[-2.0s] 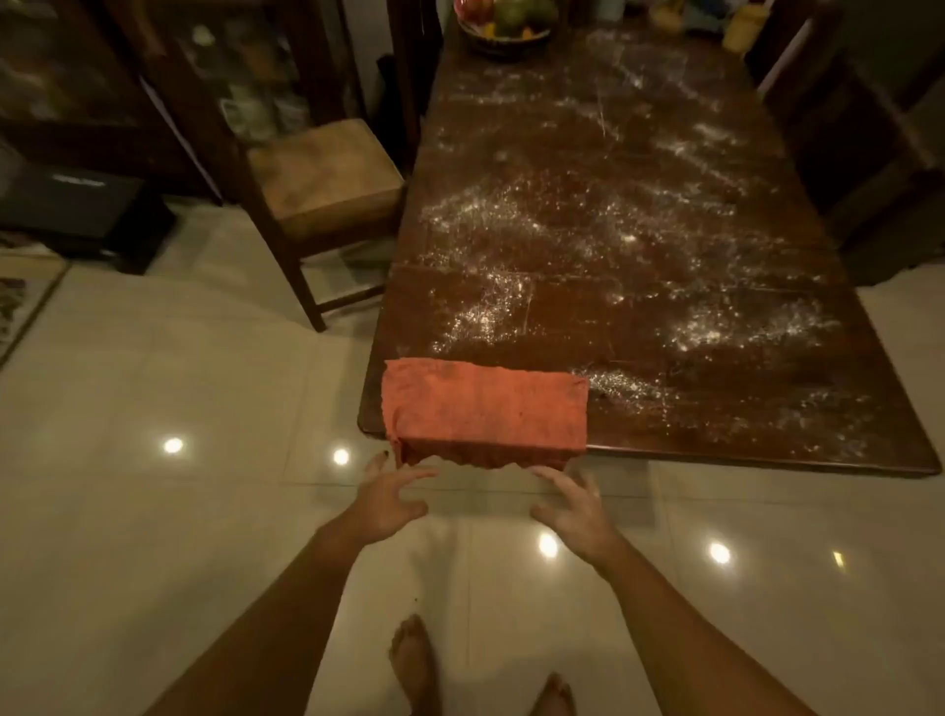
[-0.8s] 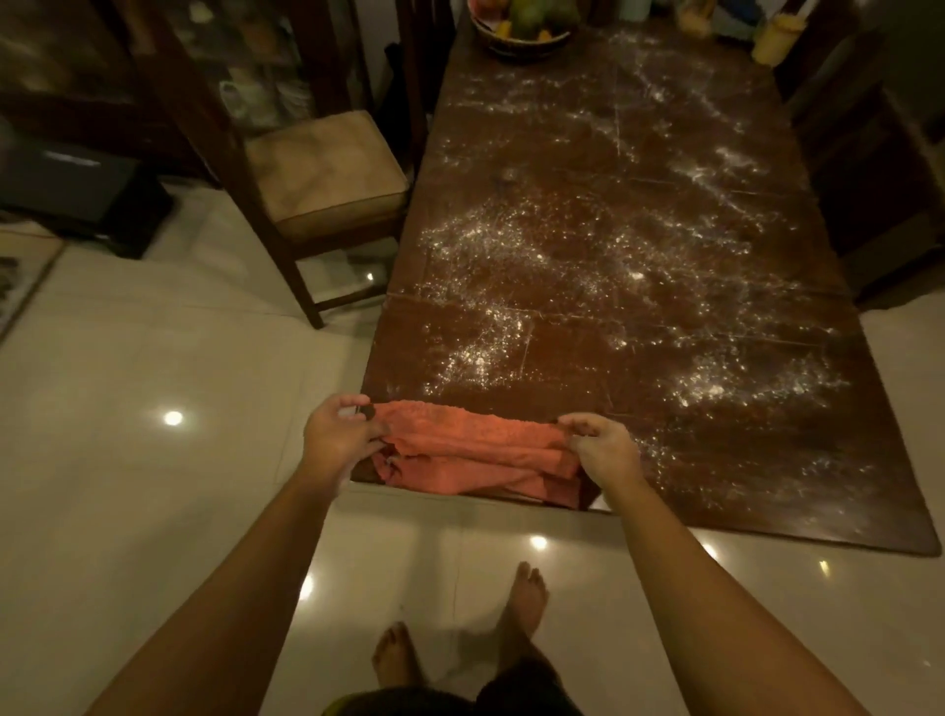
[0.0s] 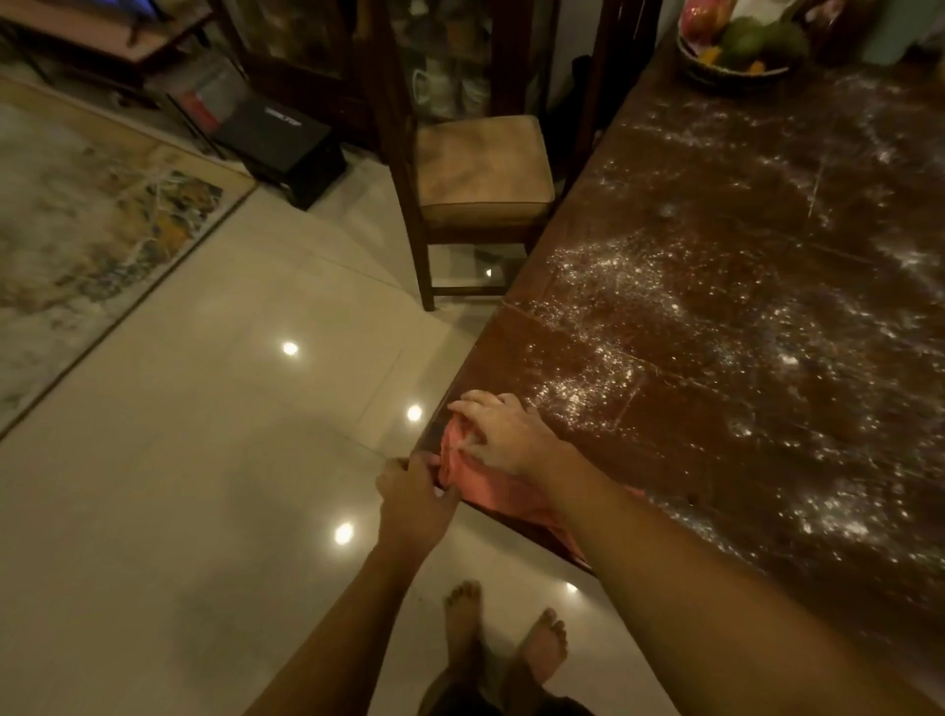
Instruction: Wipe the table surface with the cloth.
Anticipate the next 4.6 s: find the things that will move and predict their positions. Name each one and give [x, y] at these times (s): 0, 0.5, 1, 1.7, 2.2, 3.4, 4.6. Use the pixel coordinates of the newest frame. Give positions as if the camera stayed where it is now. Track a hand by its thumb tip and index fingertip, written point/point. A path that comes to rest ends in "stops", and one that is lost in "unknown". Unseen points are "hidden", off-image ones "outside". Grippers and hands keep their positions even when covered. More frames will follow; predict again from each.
orange cloth: [499, 487] [566, 501] [603, 511] [729, 557] [715, 530] outside [828, 614]
left hand: [459, 490]/[440, 472] [515, 478]/[506, 480] [604, 556]/[619, 543] [579, 507]/[592, 465] [598, 499]/[599, 461] [808, 630]/[801, 575] [684, 566]/[706, 518]
right hand: [461, 442]/[450, 405] [541, 442]/[525, 429] [662, 516]/[631, 497] [694, 526]/[711, 495] [680, 517]/[687, 479] outside [846, 652]/[817, 602]

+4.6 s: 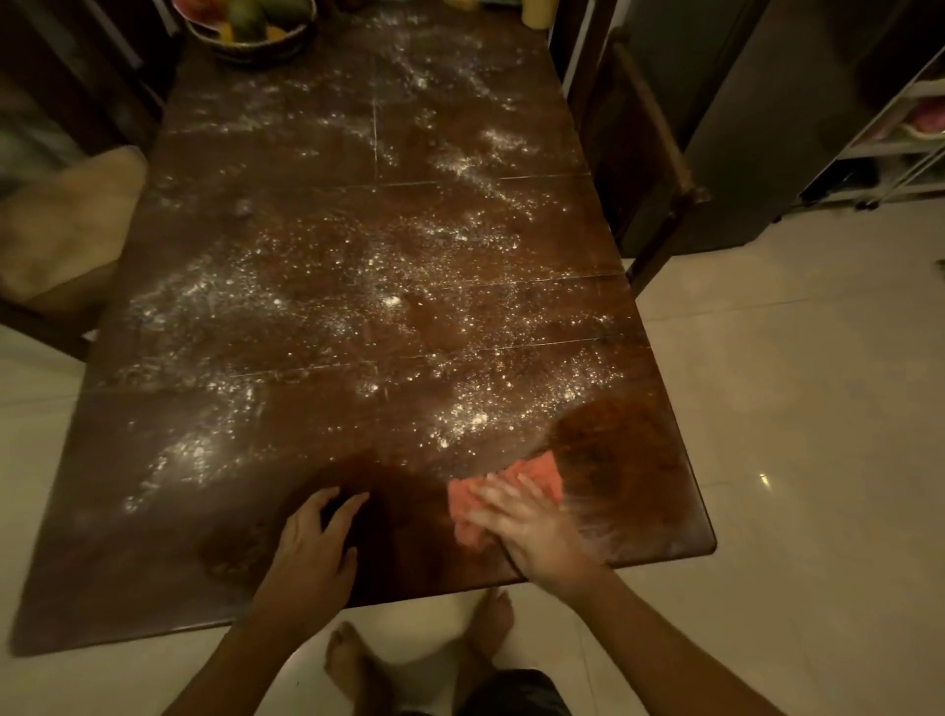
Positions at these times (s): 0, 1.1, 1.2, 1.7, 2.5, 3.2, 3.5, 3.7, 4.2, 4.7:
orange cloth: [505, 495] [396, 473] [359, 525] [280, 491] [120, 493] [147, 445] [107, 448] [112, 451] [235, 434] [235, 426]
left hand: [354, 547]/[360, 490] [222, 582]/[228, 527] [203, 589]/[209, 533] [105, 572]/[101, 519] [28, 582]/[10, 521] [18, 570]/[16, 528] [45, 608]/[29, 562] [79, 585]/[27, 557] [176, 497]/[123, 461] [188, 490]/[134, 450]
right hand: [501, 527]/[464, 503] [368, 508]/[347, 472] [358, 568]/[317, 551] [285, 524]/[240, 513] [108, 536]/[66, 521] [129, 476]/[100, 444] [115, 474]/[57, 473] [106, 490]/[60, 480] [231, 468]/[192, 463] [247, 455]/[202, 461]

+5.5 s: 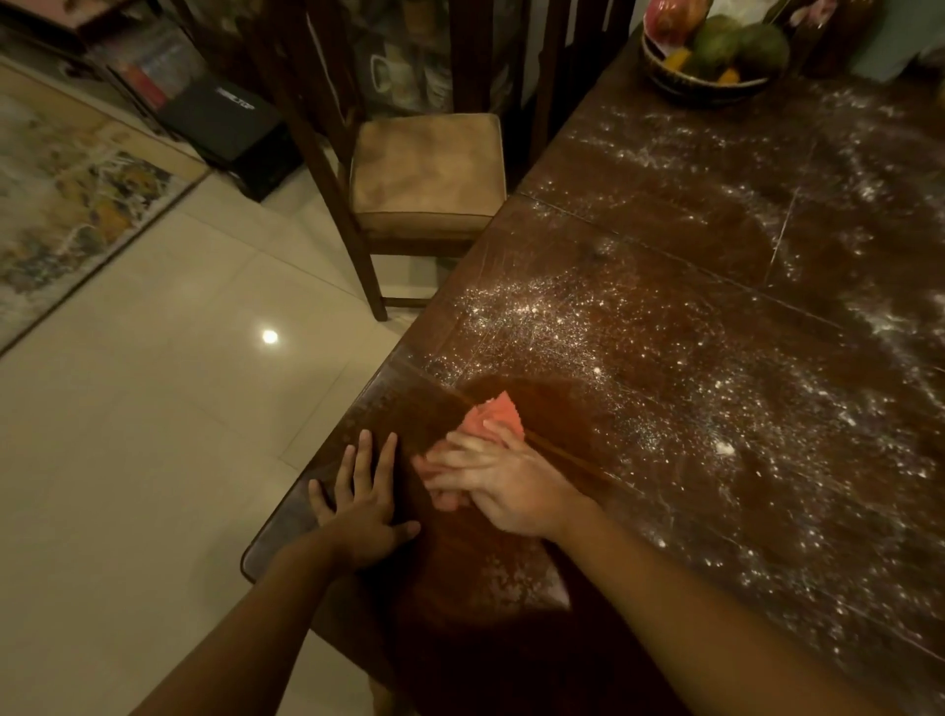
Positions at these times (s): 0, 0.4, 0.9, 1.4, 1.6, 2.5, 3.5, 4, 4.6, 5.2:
orange cloth: [471, 446] [475, 477] [461, 496] [449, 471] [494, 430] [501, 375] [466, 313] [473, 365] [565, 386] [595, 358]
left hand: [422, 528]/[395, 436] [424, 522]/[392, 434] [375, 537]/[369, 426] [345, 465]/[375, 414] [366, 425]/[394, 377] [420, 304]/[444, 298] [422, 273]/[464, 257] [478, 280]/[518, 257] stops
right hand: [473, 491]/[432, 482] [473, 526]/[431, 508] [450, 544]/[412, 524] [427, 500]/[405, 463] [455, 422]/[470, 385] [463, 375]/[472, 342] [425, 311]/[448, 277] [438, 373]/[449, 335] [530, 382]/[551, 345] [566, 333]/[594, 317]

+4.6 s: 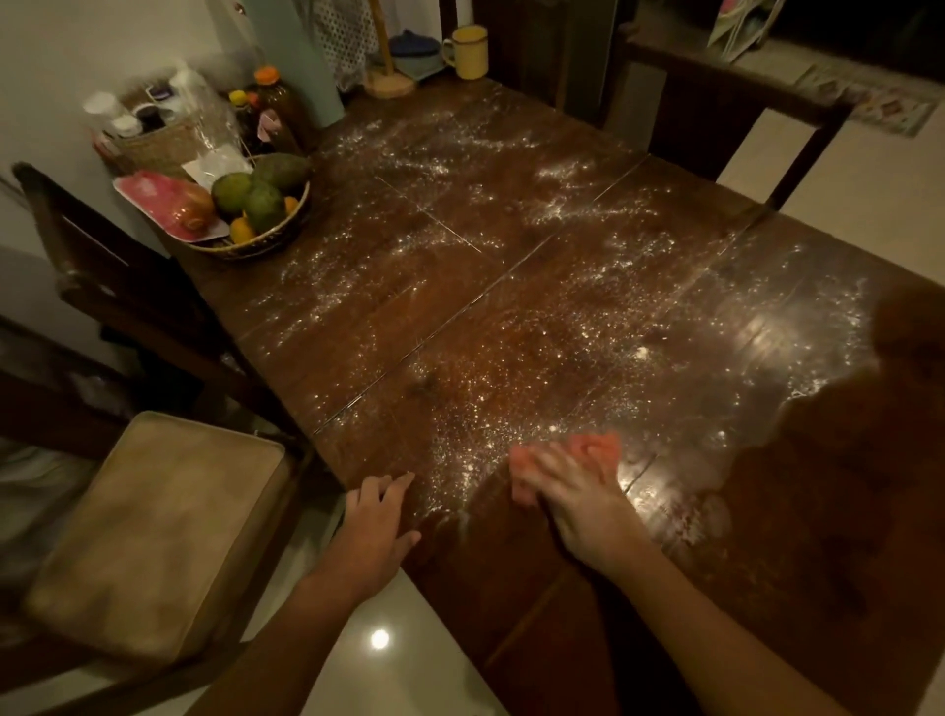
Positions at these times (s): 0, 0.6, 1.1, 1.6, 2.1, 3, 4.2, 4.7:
orange cloth: [565, 465] [541, 426] [488, 540] [456, 501] [510, 492] [452, 367] [367, 382] [335, 379]
left hand: [421, 523]/[405, 462] [423, 525]/[411, 463] [366, 475]/[382, 428] [351, 471]/[370, 421] [354, 468]/[370, 423] [368, 470]/[372, 423] [288, 421]/[299, 377] [266, 423]/[287, 369]
right hand: [549, 500]/[518, 464] [506, 444]/[497, 410] [474, 583]/[441, 541] [451, 535]/[421, 509] [509, 529]/[469, 502] [456, 390]/[422, 380] [348, 413]/[322, 383] [321, 414]/[297, 398]

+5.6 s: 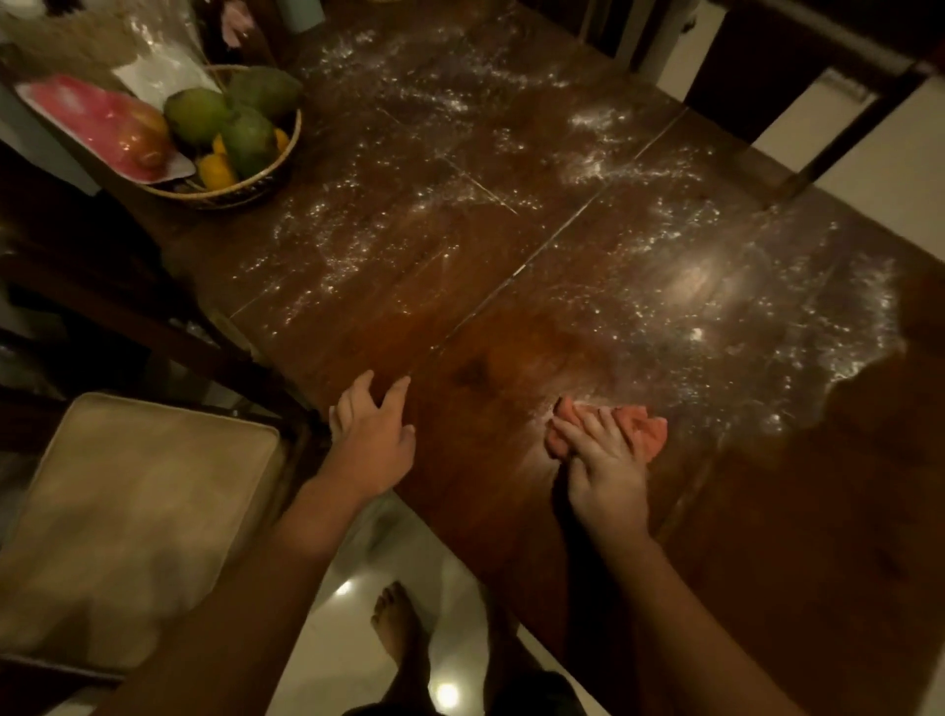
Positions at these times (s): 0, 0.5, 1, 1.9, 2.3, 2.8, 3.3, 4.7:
orange cloth: [605, 431] [727, 432] [745, 410] [725, 390] [601, 362] [546, 296] [577, 338] [464, 222]
left hand: [413, 421]/[404, 371] [571, 448]/[576, 390] [613, 469]/[615, 402] [588, 451]/[598, 392] [488, 379]/[497, 336] [486, 381]/[496, 337] [484, 380]/[483, 332] [372, 364]/[372, 319]
right hand: [576, 457]/[557, 419] [685, 450]/[676, 407] [712, 428]/[704, 385] [707, 407]/[695, 371] [583, 392]/[563, 354] [542, 316]/[511, 295] [574, 371]/[548, 344] [428, 225]/[438, 202]

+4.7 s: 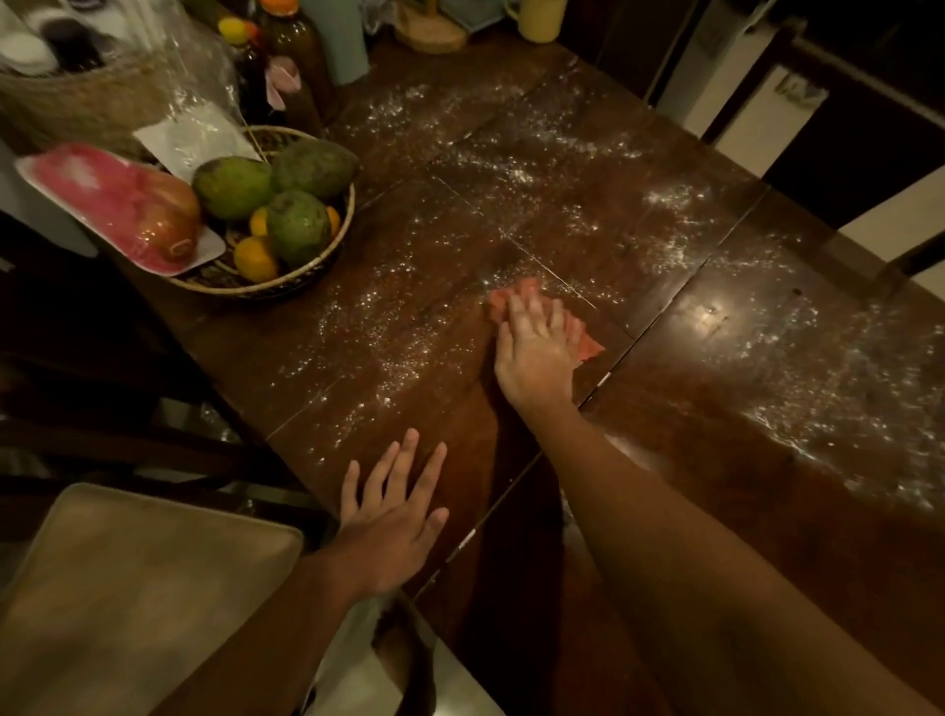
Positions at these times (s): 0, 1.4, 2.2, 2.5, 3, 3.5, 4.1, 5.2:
orange cloth: [542, 320] [338, 321] [330, 360] [396, 361] [481, 326] [414, 400] [512, 453] [895, 711]
left hand: [441, 502]/[439, 443] [446, 507]/[447, 441] [447, 505]/[443, 454] [446, 507]/[444, 444] [446, 505]/[441, 440] [246, 419]/[289, 371] [301, 451]/[300, 378] outside/[792, 674]
right hand: [502, 324]/[510, 293] [331, 343]/[290, 328] [334, 390]/[279, 378] [427, 374]/[378, 394] [479, 352]/[446, 317] [404, 419]/[374, 389] [497, 486]/[468, 439] outside

